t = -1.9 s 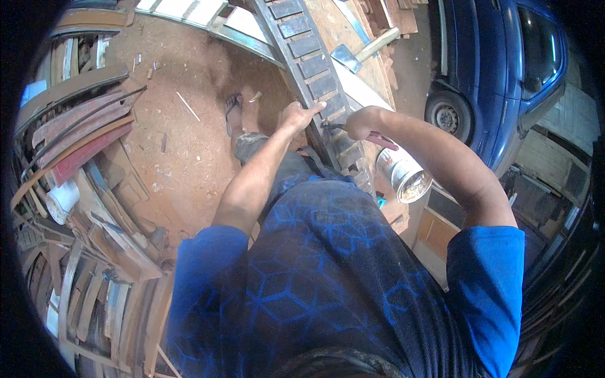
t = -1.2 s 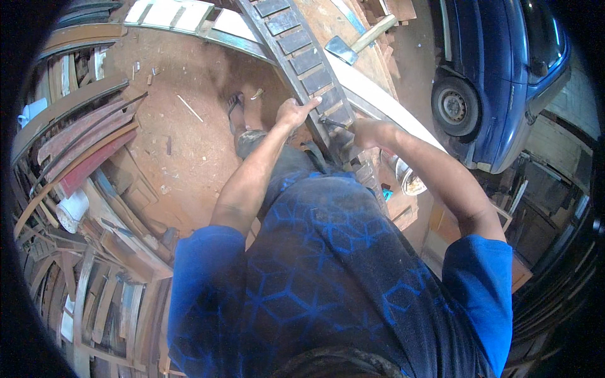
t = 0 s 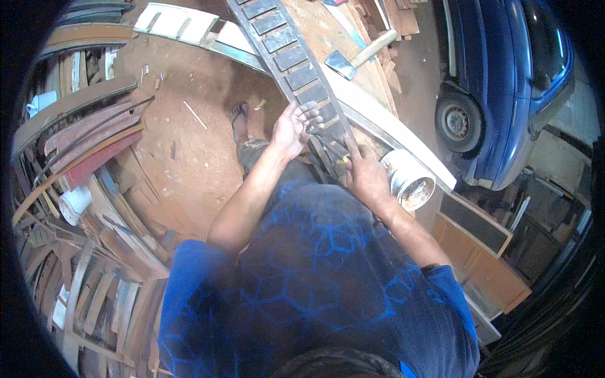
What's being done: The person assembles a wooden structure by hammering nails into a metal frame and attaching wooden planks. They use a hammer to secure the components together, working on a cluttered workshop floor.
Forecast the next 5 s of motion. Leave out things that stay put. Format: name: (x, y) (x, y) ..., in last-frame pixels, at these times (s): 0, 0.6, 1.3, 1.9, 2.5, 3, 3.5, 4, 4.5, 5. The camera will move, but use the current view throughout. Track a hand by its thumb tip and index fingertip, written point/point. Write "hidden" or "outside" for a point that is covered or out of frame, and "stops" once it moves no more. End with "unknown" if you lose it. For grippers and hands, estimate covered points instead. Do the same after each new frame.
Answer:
red-handled pincers: (337, 151) (346, 122) (340, 111) (334, 110) (337, 119) (340, 130) (330, 135) (329, 139) (380, 142) (392, 173)
long dark slatted wooden panel: (321, 112) (320, 97) (328, 97) (325, 99) (323, 98) (328, 102) (327, 104) (320, 108) (321, 121) (319, 136)
left hand: (292, 102)/(312, 107) (306, 90)/(287, 99) (312, 85)/(296, 96) (309, 86)/(285, 90) (307, 82)/(284, 86) (309, 87)/(289, 91) (307, 88)/(288, 93) (304, 89)/(286, 90) (300, 85)/(314, 97) (374, 102)/(387, 114)
right hand: (352, 165)/(352, 137) (340, 136)/(345, 122) (349, 127)/(350, 130) (340, 126)/(349, 130) (342, 135)/(348, 136) (335, 138)/(345, 147) (331, 154)/(336, 162) (329, 156)/(325, 157) (376, 163)/(374, 169) (387, 192)/(414, 178)

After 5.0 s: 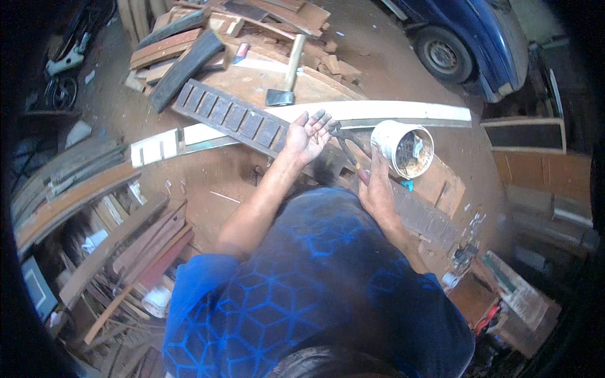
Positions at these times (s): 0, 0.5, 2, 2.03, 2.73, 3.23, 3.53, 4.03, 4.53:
red-handled pincers: (352, 157) (378, 191) (210, 141) (205, 142) (153, 151) (178, 106) stops
wooden-handled axe: (291, 76) (291, 76) (291, 76) (291, 76) (304, 82) (197, 140) (190, 139) (190, 144) (184, 146)
long dark slatted wooden panel: (317, 156) (317, 156) (262, 128) (266, 129) (275, 136) stops
left hand: (303, 113)/(323, 112) (402, 112)/(403, 121) (205, 124)/(214, 127) (200, 127)/(208, 130) (158, 144)/(161, 153) (184, 104)/(181, 107) stops
right hand: (362, 176)/(375, 147) (377, 214)/(386, 201) (220, 130)/(227, 121) (232, 121)/(237, 112) (292, 87)/(299, 82) (192, 136)/(194, 139) (186, 135)/(189, 136) (187, 138)/(190, 139) (179, 141)/(186, 140)

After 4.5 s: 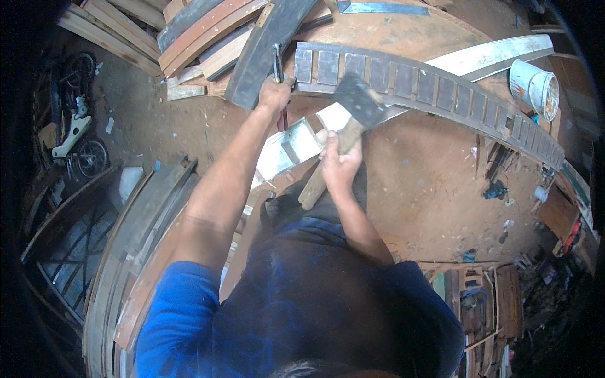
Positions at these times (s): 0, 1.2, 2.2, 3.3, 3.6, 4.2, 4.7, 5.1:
red-handled pincers: (280, 80) (278, 80) (275, 82) (272, 80) (270, 84) stops
wooden-handled axe: (346, 138) (395, 138) (425, 143) (380, 124) (434, 153) (462, 149) (448, 113) (439, 130)
long dark slatted wooden panel: (440, 93) (446, 97) (454, 97) (452, 93) (452, 95) (446, 92) (456, 98) (459, 99)
left hand: (293, 76)/(288, 87) (296, 76)/(288, 82) (293, 78)/(291, 84) (290, 74)/(283, 78) (290, 77)/(279, 85) (288, 78)/(278, 83) (289, 77)/(277, 84) (286, 78)/(274, 84)
right hand: (330, 134)/(337, 128) (375, 124)/(376, 125) (403, 131)/(404, 132) (364, 121)/(371, 118) (404, 141)/(408, 141) (440, 131)/(442, 134) (425, 107)/(426, 106) (417, 126)/(419, 124)

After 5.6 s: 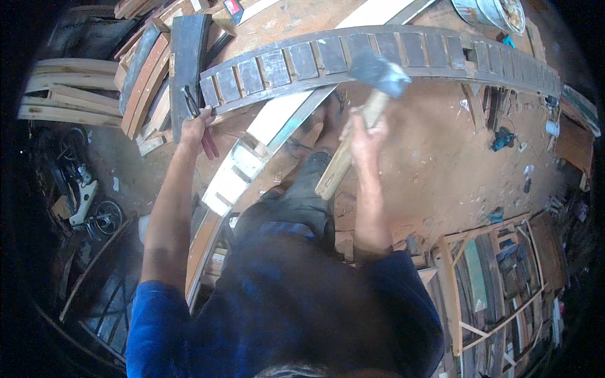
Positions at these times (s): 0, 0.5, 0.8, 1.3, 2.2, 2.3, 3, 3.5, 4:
red-handled pincers: (198, 117) (197, 116) (193, 120) (217, 89) (403, 27) (400, 26) (402, 25) stops
wooden-handled axe: (369, 113) (354, 126) (415, 133) (453, 132) (504, 134) (507, 128) (510, 125) (515, 122) (497, 103)
long dark slatted wooden panel: (388, 50) (401, 47) (396, 49) (409, 53) (439, 52) (436, 51) (442, 53) stops
left hand: (210, 108)/(211, 119) (204, 107)/(208, 119) (202, 109)/(205, 117) (228, 74)/(227, 86) (418, 36)/(389, 25) (414, 35)/(385, 24) (412, 34)/(387, 17) stops
right hand: (355, 110)/(361, 110) (341, 122)/(346, 122) (402, 128)/(406, 128) (444, 126)/(445, 128) (500, 128)/(497, 132) (504, 123)/(500, 126) (501, 113)/(499, 115) (511, 113)/(508, 115) (497, 102)/(495, 104)

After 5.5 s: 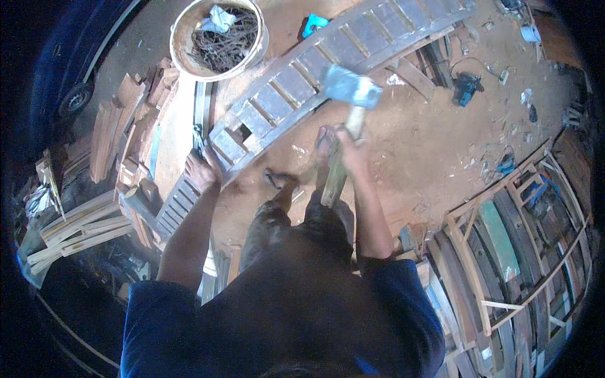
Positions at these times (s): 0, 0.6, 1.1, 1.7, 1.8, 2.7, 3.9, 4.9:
red-handled pincers: (199, 146) (200, 145) (200, 146) (200, 143) (201, 142) (201, 142) (193, 144) (313, 33)
wooden-handled axe: (352, 126) (402, 134) (395, 103) (448, 96) (440, 97) (456, 93) (397, 93) (440, 78)
long dark slatted wooden panel: (269, 106) (274, 104) (273, 106) (271, 104) (272, 103) (281, 90) (287, 86) (319, 63)
left hand: (206, 148)/(190, 149) (208, 147)/(193, 148) (206, 147)/(193, 148) (207, 148)/(193, 149) (207, 147)/(194, 148) (207, 146)/(191, 147) (203, 149)/(192, 151) (321, 41)/(297, 35)
right hand: (342, 122)/(346, 122) (386, 131)/(387, 131) (379, 107)/(383, 106) (416, 90)/(419, 87) (411, 91)/(414, 89) (435, 92)/(439, 90) (396, 93)/(399, 92) (432, 79)/(434, 79)

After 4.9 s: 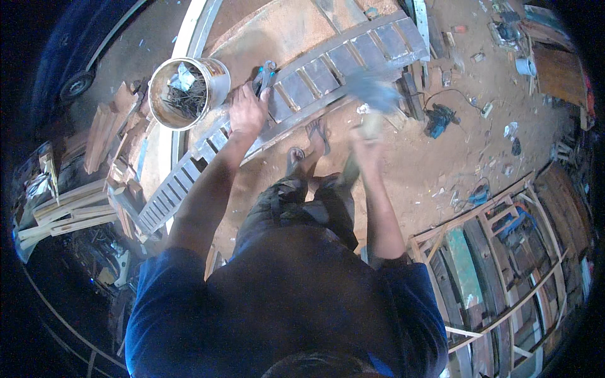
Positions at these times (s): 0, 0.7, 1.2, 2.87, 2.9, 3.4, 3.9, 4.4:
wooden-handled axe: (369, 128) (374, 125) (370, 107) (430, 96) (440, 100) (429, 94) (465, 101) (428, 95)
long dark slatted wooden panel: (265, 112) (266, 103) (266, 107) (271, 105) (272, 105) (272, 104) (278, 98) (278, 97)
right hand: (359, 129)/(363, 128) (363, 129)/(368, 124) (362, 108)/(367, 98) (412, 97)/(419, 88) (410, 97)/(418, 89) (407, 93)/(412, 87) (446, 93)/(448, 94) (414, 95)/(416, 93)

